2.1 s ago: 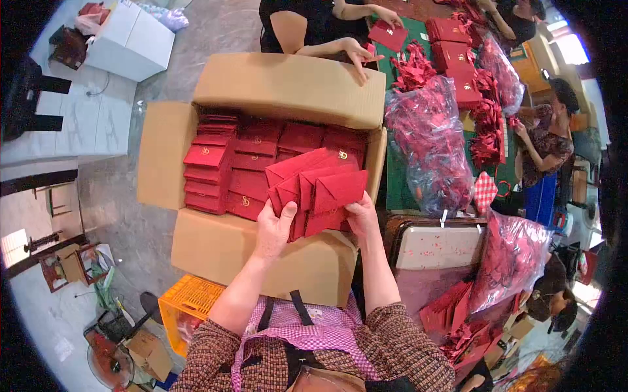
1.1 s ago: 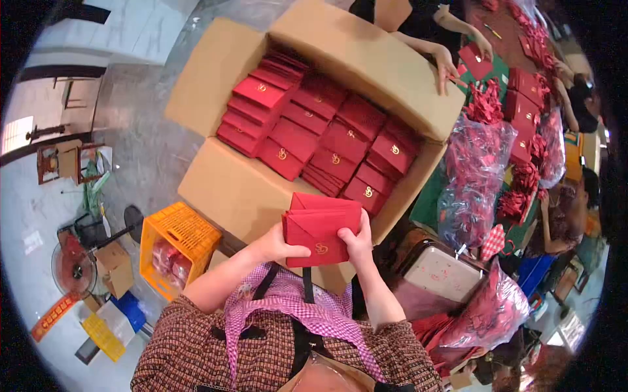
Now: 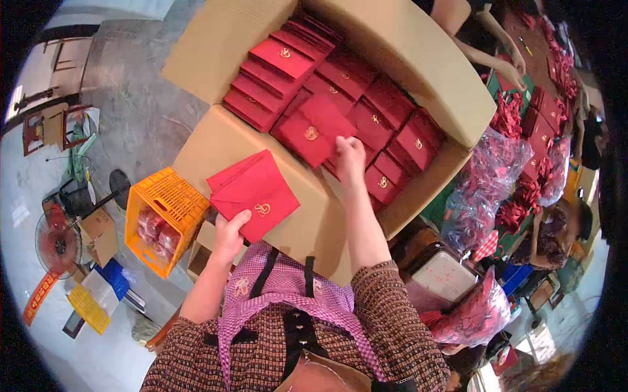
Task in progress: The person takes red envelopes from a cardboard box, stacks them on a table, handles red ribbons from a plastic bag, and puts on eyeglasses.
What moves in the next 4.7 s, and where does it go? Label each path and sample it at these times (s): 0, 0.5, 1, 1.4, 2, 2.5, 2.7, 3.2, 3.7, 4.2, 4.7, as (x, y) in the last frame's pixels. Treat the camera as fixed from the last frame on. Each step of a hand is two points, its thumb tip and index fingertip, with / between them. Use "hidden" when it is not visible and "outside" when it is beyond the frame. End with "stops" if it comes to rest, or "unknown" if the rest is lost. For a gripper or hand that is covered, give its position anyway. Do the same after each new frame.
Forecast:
stack of red envelopes: (253, 195) (251, 189) (268, 181) (307, 188) (274, 198) (251, 197) (249, 196) (250, 195) (275, 198) (334, 278) (378, 342)
small bunch of red envelopes: (316, 129) (355, 161) (354, 173) (335, 195) hidden hidden hidden hidden hidden hidden hidden
small bunch of red envelopes: hidden (306, 125) (306, 125) (306, 125) (306, 125) (306, 125) (310, 135) (341, 159) (382, 247) hidden hidden
left hand: (248, 212)/(241, 192) (246, 207)/(240, 187) (264, 200)/(258, 181) (297, 221)/(293, 200) (266, 219)/(261, 201) (244, 217)/(238, 199) (241, 216)/(234, 198) (243, 216)/(236, 198) (262, 226)/(258, 201) (306, 310)/(317, 262) (352, 349)/(379, 325)
right hand: (339, 139)/(345, 146) (376, 165)/(382, 160) (380, 170)/(382, 154) (363, 185)/(371, 175) (334, 158)/(333, 147) (322, 137)/(326, 140) (331, 145)/(338, 147) (368, 168)/(377, 169) (412, 239)/(424, 241) (376, 282)/(382, 281) (377, 359)/(409, 334)

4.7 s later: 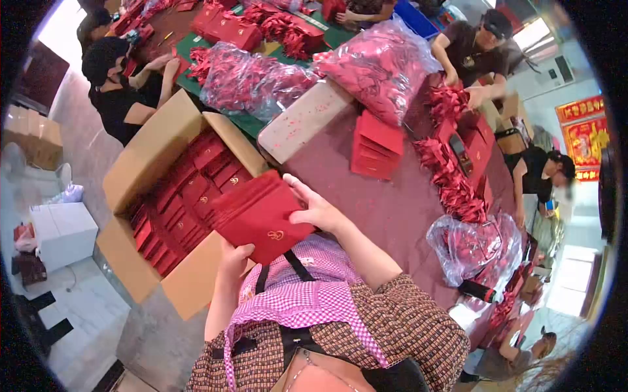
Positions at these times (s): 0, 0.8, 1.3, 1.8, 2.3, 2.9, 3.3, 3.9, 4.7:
stack of red envelopes: (263, 217) (333, 159) (337, 156) (340, 160) (342, 161) (345, 157) stops
left hand: (253, 244)/(243, 215) (332, 170)/(320, 168) (339, 159)/(336, 151) (331, 159)/(323, 151) (316, 166)/(306, 139) (343, 161)/(325, 144) (339, 162)/(321, 145) (339, 159)/(329, 146) (343, 156)/(327, 147)
right hand: (289, 218)/(289, 176) (342, 170)/(352, 140) (336, 179)/(347, 140) (345, 172)/(354, 138) (349, 170)/(360, 138) (351, 175)/(361, 137) stops

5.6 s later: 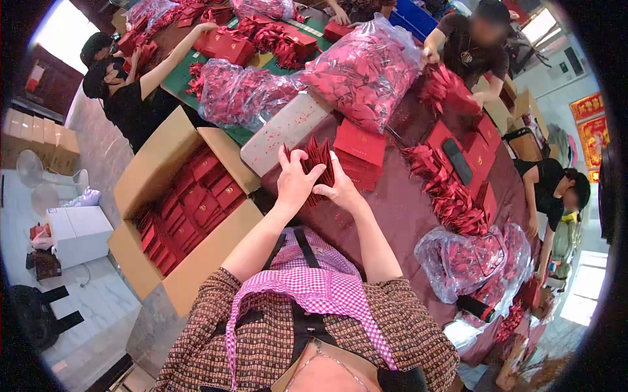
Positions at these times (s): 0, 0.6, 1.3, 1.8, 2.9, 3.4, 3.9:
stack of red envelopes: (314, 165) (315, 169) (307, 174) (294, 171) (356, 248) (390, 231) (372, 228)
left hand: (321, 167)/(303, 157) (319, 169)/(301, 158) (305, 174)/(290, 161) (301, 171)/(263, 147) (324, 276)/(336, 228) (358, 234)/(375, 222) (352, 226)/(369, 213)
right hand: (312, 191)/(333, 151) (317, 183)/(335, 151) (328, 171)/(336, 151) (295, 195)/(300, 172) (365, 257)/(371, 244) (396, 260)/(434, 217) (365, 254)/(392, 216)

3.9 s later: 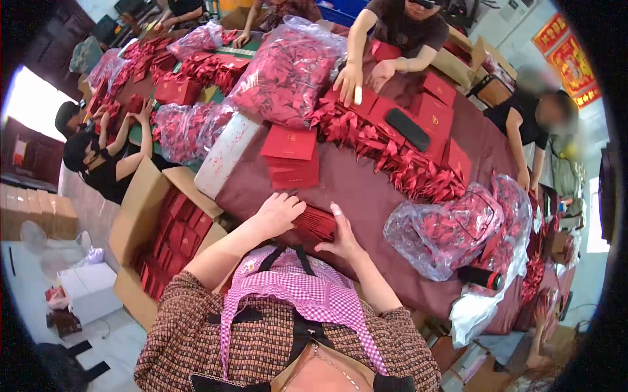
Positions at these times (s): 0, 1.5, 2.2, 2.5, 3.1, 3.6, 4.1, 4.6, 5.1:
stack of red envelopes: (314, 221) (338, 219) (346, 188) (340, 187) (345, 193) (329, 203) (315, 194) (298, 201) (294, 198)
stack of red envelopes: (291, 155) (291, 155) (298, 156) (271, 158) (273, 146) stops
left hand: (291, 223)/(302, 206) (251, 140)/(255, 157) (292, 157)/(292, 153) (264, 164)/(260, 154) (266, 155)/(257, 150) (245, 163)/(245, 168) (267, 204)/(269, 204) (280, 207)/(281, 201) (275, 201)/(265, 183)
right hand: (318, 249)/(334, 204) (341, 234)/(355, 217) (351, 198)/(360, 189) (345, 200)/(354, 189) (350, 203)/(362, 192) (339, 211)/(345, 197) (330, 205)/(340, 187) (291, 238)/(293, 213) (318, 198)/(331, 185)

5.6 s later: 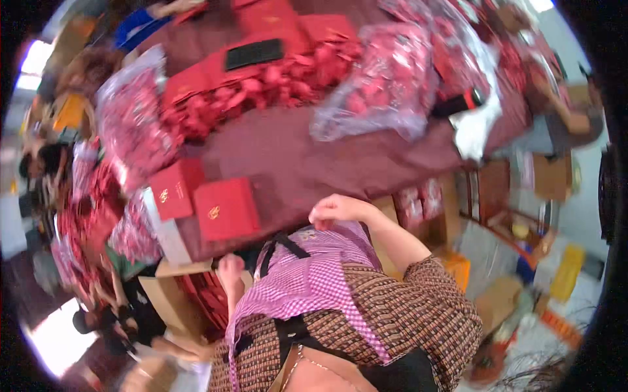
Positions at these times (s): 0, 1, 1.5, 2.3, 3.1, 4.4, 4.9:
bundle of red ribbons: hidden hidden hidden (382, 118) (392, 96) (361, 157) (352, 164)
clear plastic bag of ribbons: (378, 83) (378, 83) (378, 83) (381, 89) (383, 82) (380, 96) (380, 96)
left hand: (238, 257)/(238, 258) (290, 279)/(296, 279) (337, 274)/(333, 277) (307, 210)/(308, 207) (378, 118)/(358, 87) (327, 184)/(313, 155) (285, 230)/(281, 218)
right hand: (316, 214)/(315, 222) (371, 293)/(369, 293) (389, 290)/(387, 292) (379, 142)/(378, 139) (397, 109)/(397, 87) (342, 171)/(328, 161) (343, 192)/(333, 168)

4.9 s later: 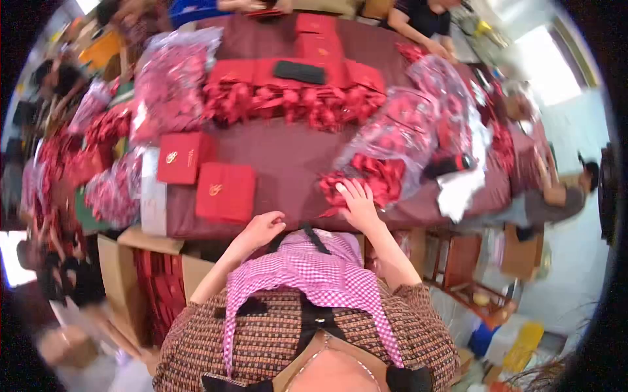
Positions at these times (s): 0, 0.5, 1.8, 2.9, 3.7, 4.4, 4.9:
bundle of red ribbons: (361, 183) (369, 170) (361, 179) stops
dark-framed eyeglasses: (412, 113) (412, 113) (424, 101) (358, 280) hidden hidden hidden
left hand: (284, 226)/(282, 215) (205, 220)/(207, 216) (240, 189)/(239, 182) outside/(244, 278) outside (152, 187)/(147, 175) (211, 187)/(198, 184)
right hand: (342, 210)/(341, 186) (339, 177)/(338, 164) (438, 120)/(436, 114) (483, 308)/(476, 305) (499, 323)/(534, 325) (340, 140)/(333, 127) (323, 159)/(323, 157)

